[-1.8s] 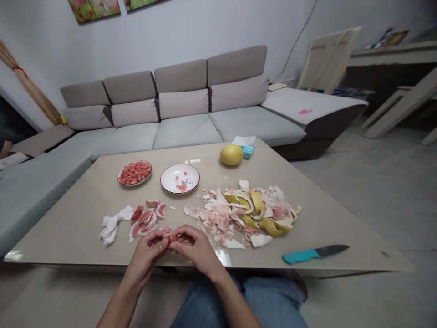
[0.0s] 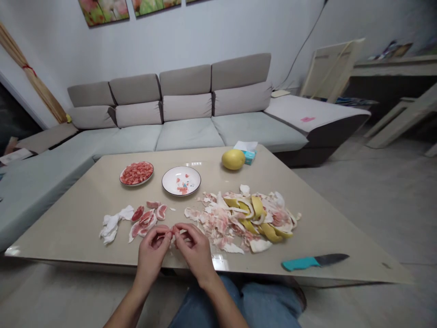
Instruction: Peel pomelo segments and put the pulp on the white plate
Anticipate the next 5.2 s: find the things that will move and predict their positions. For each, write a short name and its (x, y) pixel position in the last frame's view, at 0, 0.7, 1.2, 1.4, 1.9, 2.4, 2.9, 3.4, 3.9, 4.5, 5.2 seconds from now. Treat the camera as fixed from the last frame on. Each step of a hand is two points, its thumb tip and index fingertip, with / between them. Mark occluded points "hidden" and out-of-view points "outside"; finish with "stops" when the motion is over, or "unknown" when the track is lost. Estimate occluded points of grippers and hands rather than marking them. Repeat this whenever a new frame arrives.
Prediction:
left hand: (174, 233)/(171, 234) (172, 229)/(171, 231) (174, 230)/(173, 230) (176, 232)/(173, 233) (171, 230)/(170, 233) (175, 233)/(172, 233) (174, 235)/(175, 238) (175, 240)/(176, 247) (175, 234)/(175, 244) (173, 234)/(171, 244) (173, 236)/(172, 247)
right hand: (176, 233)/(173, 229) (176, 231)/(174, 227) (175, 233)/(174, 228) (176, 233)/(174, 229) (176, 233)/(174, 228) (177, 233)/(174, 229) (175, 241)/(173, 232) (176, 241)/(173, 238) (177, 239)/(173, 233) (175, 240)/(172, 237) (176, 243)/(174, 239)

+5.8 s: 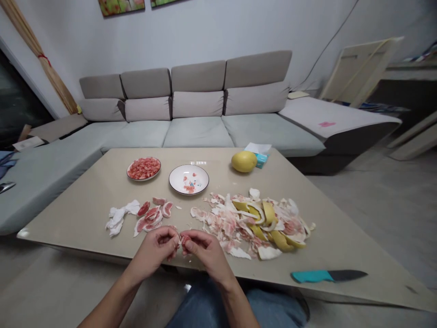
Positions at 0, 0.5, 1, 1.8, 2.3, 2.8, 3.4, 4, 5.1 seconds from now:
pomelo segment with white pith: (179, 241) (172, 238) (169, 232) (166, 231) hidden hidden hidden hidden hidden
pink pomelo pulp piece: hidden (186, 234) (192, 233) (189, 233) (179, 240) (179, 239) (183, 241) (187, 239) (186, 237)
left hand: (182, 237)/(178, 248) (179, 233)/(180, 229) (175, 231)/(178, 227) (172, 231)/(174, 223) (178, 237)/(176, 233) (180, 235)/(179, 231) (185, 235)/(184, 232) (186, 239)/(185, 236) (185, 238)/(184, 230)
right hand: (185, 242)/(180, 237) (186, 235)/(183, 229) (192, 227)/(190, 225) (188, 234)/(186, 229) (182, 244)/(181, 235) (189, 237)/(188, 244) (202, 228)/(196, 225) (187, 243)/(185, 236) (187, 241)/(186, 236)

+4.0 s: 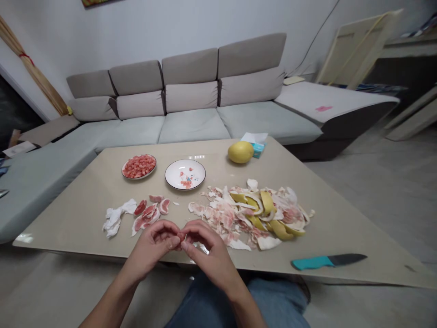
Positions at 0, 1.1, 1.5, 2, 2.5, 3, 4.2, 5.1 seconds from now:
pink pomelo pulp piece: (182, 237) (181, 234) (183, 235) (183, 234) (183, 238) (179, 239) (180, 242) (204, 194)
left hand: (181, 237)/(180, 234) (179, 236)/(178, 227) (178, 232)/(179, 228) (181, 236)/(178, 231) (179, 237)/(177, 232) (175, 234)/(173, 230) (176, 243)/(176, 257) (194, 220)/(194, 223)
right hand: (182, 241)/(180, 234) (182, 239)/(181, 234) (185, 237)/(183, 230) (182, 236)/(181, 229) (185, 235)/(183, 229) (184, 238)/(181, 232) (181, 240)/(179, 236) (201, 192)/(200, 190)

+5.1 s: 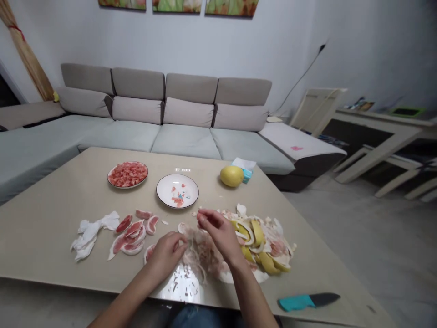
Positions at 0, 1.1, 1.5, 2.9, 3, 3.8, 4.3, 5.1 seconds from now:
pink pomelo pulp piece: (201, 219) (178, 253) (187, 258) (178, 258) (179, 258) (185, 268) (188, 264) (188, 264)
left hand: (186, 246)/(186, 250) (173, 229)/(190, 230) (189, 255)/(190, 246) (178, 255)/(175, 245) (178, 255)/(176, 245) (187, 264)/(187, 258) (187, 261)/(186, 260) (188, 262)/(188, 264)
right hand: (199, 216)/(197, 213) (181, 256)/(176, 249) (192, 263)/(188, 245) (199, 262)/(190, 257) (195, 266)/(188, 256) (208, 253)/(205, 264) (191, 265)/(189, 262) (191, 266)/(190, 268)

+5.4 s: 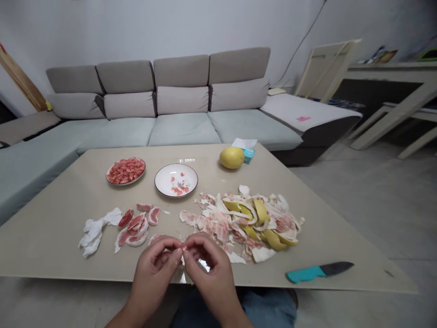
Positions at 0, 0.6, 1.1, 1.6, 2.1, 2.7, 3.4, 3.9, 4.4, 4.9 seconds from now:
pink pomelo pulp piece: (183, 249) (182, 247) (179, 251) (180, 252) (180, 255) (180, 253) (180, 250) (180, 253) (175, 251) (167, 239)
left hand: (183, 249)/(184, 249) (183, 248)/(183, 248) (180, 252)/(182, 250) (183, 252)/(181, 251) (182, 250)/(180, 251) (176, 254)/(178, 253) (181, 248)/(179, 248) (182, 251)/(181, 250) (172, 246)/(173, 246) (162, 233)/(163, 230)
right hand: (186, 251)/(184, 251) (185, 249)/(183, 249) (186, 250)/(178, 246) (183, 251)/(179, 251) (182, 252)/(180, 252) (179, 255)/(182, 252) (183, 252)/(177, 249) (183, 252)/(180, 256) (188, 244)/(182, 241) (184, 183)/(180, 180)

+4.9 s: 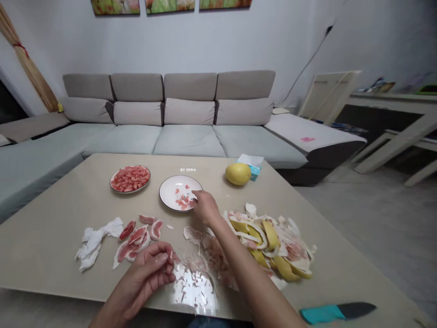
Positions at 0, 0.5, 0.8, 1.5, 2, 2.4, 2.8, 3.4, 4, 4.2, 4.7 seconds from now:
pink pomelo pulp piece: (171, 258) (177, 264) (179, 270) (175, 227) (179, 204) stops
left hand: (170, 253)/(170, 250) (178, 257)/(178, 260) (183, 265)/(181, 267) (181, 215)/(183, 223) (184, 209)/(187, 210) (198, 247)/(199, 251) (195, 245)/(198, 251) (187, 241)/(184, 244) (197, 253)/(200, 253) (204, 243)/(207, 247) (243, 223)/(243, 227)
right hand: (192, 198)/(187, 193) (178, 264)/(171, 261) (187, 269)/(179, 278) (192, 250)/(187, 253) (202, 246)/(196, 246) (205, 250)/(197, 245) (208, 253)/(197, 249) (201, 209)/(191, 203) (197, 182)/(194, 181) (251, 189)/(247, 185) (298, 228)/(294, 225)

